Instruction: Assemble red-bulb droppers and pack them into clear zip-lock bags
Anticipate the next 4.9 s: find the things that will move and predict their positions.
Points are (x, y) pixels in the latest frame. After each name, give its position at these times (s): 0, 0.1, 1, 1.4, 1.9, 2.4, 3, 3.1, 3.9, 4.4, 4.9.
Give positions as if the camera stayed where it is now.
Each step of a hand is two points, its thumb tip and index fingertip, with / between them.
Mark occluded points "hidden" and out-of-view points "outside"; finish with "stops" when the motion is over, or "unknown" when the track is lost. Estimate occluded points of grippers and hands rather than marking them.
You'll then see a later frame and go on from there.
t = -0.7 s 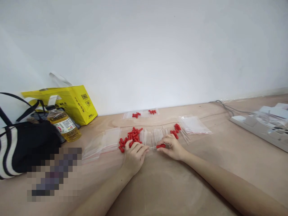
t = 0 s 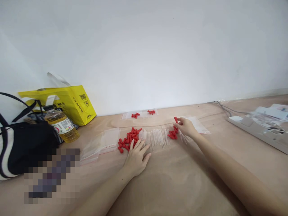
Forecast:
red rubber bulb: hidden hidden hidden (174, 126) (162, 137) (162, 138) (164, 139) (164, 138) (157, 147) stops
left hand: (149, 154)/(150, 146) (149, 154)/(150, 146) (149, 154)/(150, 146) (148, 155)/(150, 147) (158, 148)/(154, 145) (156, 139)/(153, 139) (155, 135)/(151, 135) (153, 134)/(151, 135) (143, 149)/(144, 149) (140, 149)/(145, 149) (142, 148)/(146, 148)
right hand: (174, 124)/(174, 122) (176, 126)/(176, 123) (178, 131)/(175, 133) (175, 126)/(173, 126) (163, 135)/(162, 135) (162, 141)/(162, 142) (163, 141)/(160, 140) (163, 140)/(160, 137) (156, 150)/(154, 148) stops

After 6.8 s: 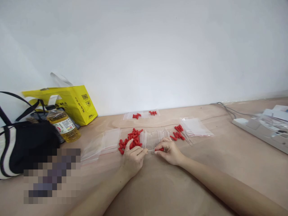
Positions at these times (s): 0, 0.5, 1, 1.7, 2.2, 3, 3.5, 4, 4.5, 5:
red rubber bulb: (160, 150) (159, 149) (160, 150) (159, 136) (179, 124) hidden hidden hidden hidden hidden
clear glass dropper tube: (150, 151) (150, 150) (151, 152) (154, 146) (186, 133) hidden hidden hidden hidden hidden
red rubber bulb: hidden hidden hidden hidden hidden hidden (177, 128) (160, 139) (157, 149) (157, 152)
clear glass dropper tube: hidden hidden hidden hidden hidden hidden hidden (150, 146) (150, 149) (151, 152)
left hand: (145, 151)/(149, 152) (146, 151)/(149, 151) (147, 152)/(151, 152) (151, 154)/(153, 151) (150, 154)/(153, 154) (146, 139)/(144, 137) (148, 134)/(144, 135) (148, 147)/(148, 148) (145, 151)/(150, 150) (145, 152)/(151, 152)
right hand: (155, 152)/(156, 153) (155, 154)/(155, 150) (155, 152)/(155, 153) (155, 141)/(153, 137) (180, 129)/(180, 130) (176, 132)/(179, 134) (176, 132)/(178, 133) (159, 142)/(157, 141) (156, 153)/(152, 150) (156, 154)/(154, 154)

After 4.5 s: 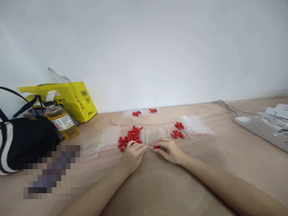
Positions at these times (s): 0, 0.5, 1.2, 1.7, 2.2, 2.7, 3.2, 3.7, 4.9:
red rubber bulb: (157, 147) (157, 150) (157, 151) (156, 149) (156, 150) (156, 150) (156, 147) (189, 110) hidden
clear glass dropper tube: (149, 147) (151, 150) (152, 151) (150, 149) (150, 150) (150, 149) (149, 148) (195, 118) hidden
left hand: (144, 148)/(149, 148) (145, 150)/(151, 149) (146, 152)/(151, 150) (147, 149)/(150, 149) (147, 151)/(151, 151) (146, 150)/(151, 150) (147, 149)/(151, 147) (147, 149)/(148, 141) (146, 149)/(148, 146)
right hand: (156, 150)/(152, 148) (155, 152)/(153, 152) (155, 153)/(153, 153) (155, 151)/(153, 149) (154, 152)/(152, 152) (153, 153)/(150, 149) (155, 149)/(153, 148) (184, 114)/(186, 112) (171, 133)/(172, 134)

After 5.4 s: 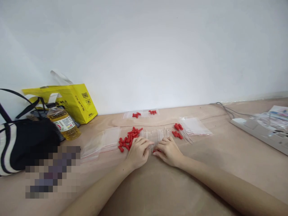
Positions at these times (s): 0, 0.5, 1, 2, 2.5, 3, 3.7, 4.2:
red rubber bulb: (167, 142) (158, 151) (154, 149) (149, 153) (147, 149) (143, 146) (143, 147) (148, 150)
clear glass dropper tube: hidden hidden hidden hidden (173, 137) (152, 142) (152, 146) (153, 150)
left hand: (146, 149)/(155, 147) (159, 156)/(160, 152) (153, 152)/(156, 151) (149, 155)/(149, 152) (146, 150)/(150, 148) (144, 148)/(144, 147) (144, 147)/(147, 145) (149, 152)/(152, 148)
right hand: (154, 153)/(156, 152) (172, 133)/(175, 133) (175, 134)/(175, 134) (174, 137)/(174, 138) (171, 135)/(175, 138) (162, 144)/(158, 144) (167, 149)/(155, 145) (157, 152)/(154, 150)

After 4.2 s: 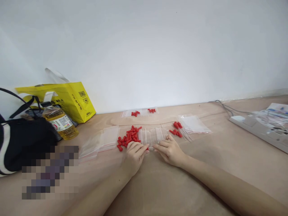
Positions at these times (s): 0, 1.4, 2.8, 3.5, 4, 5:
red rubber bulb: (147, 148) (149, 153) (147, 147) (175, 125) (178, 124) hidden
left hand: (148, 150)/(150, 146) (150, 153)/(153, 153) (147, 148)/(148, 148) (145, 150)/(147, 143) (145, 150)/(147, 147) (145, 151)/(148, 149)
right hand: (156, 150)/(153, 148) (157, 153)/(154, 155) (154, 148)/(153, 149) (176, 130)/(177, 130) (180, 135)/(179, 136) (177, 135)/(179, 136)

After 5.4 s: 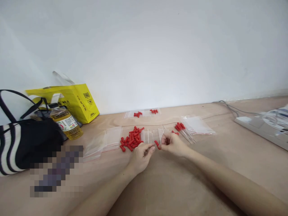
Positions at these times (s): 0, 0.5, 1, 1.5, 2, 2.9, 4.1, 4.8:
red rubber bulb: (158, 145) (147, 144) (148, 145) (147, 145) (148, 146) (150, 151) (151, 150) (149, 147)
clear glass dropper tube: hidden hidden (175, 139) (156, 143) (155, 145) (156, 150) (155, 150) (156, 146)
left hand: (153, 149)/(156, 148) (149, 146)/(149, 146) (149, 147)/(150, 144) (148, 146)/(149, 144) (149, 147)/(150, 146) (151, 150)/(152, 152) (151, 149)/(154, 149) (150, 148)/(151, 141)
right hand: (161, 147)/(163, 147) (175, 138)/(181, 142) (173, 137)/(177, 142) (165, 145)/(157, 144) (162, 147)/(157, 146) (163, 152)/(156, 150) (163, 150)/(155, 150) (162, 145)/(158, 143)

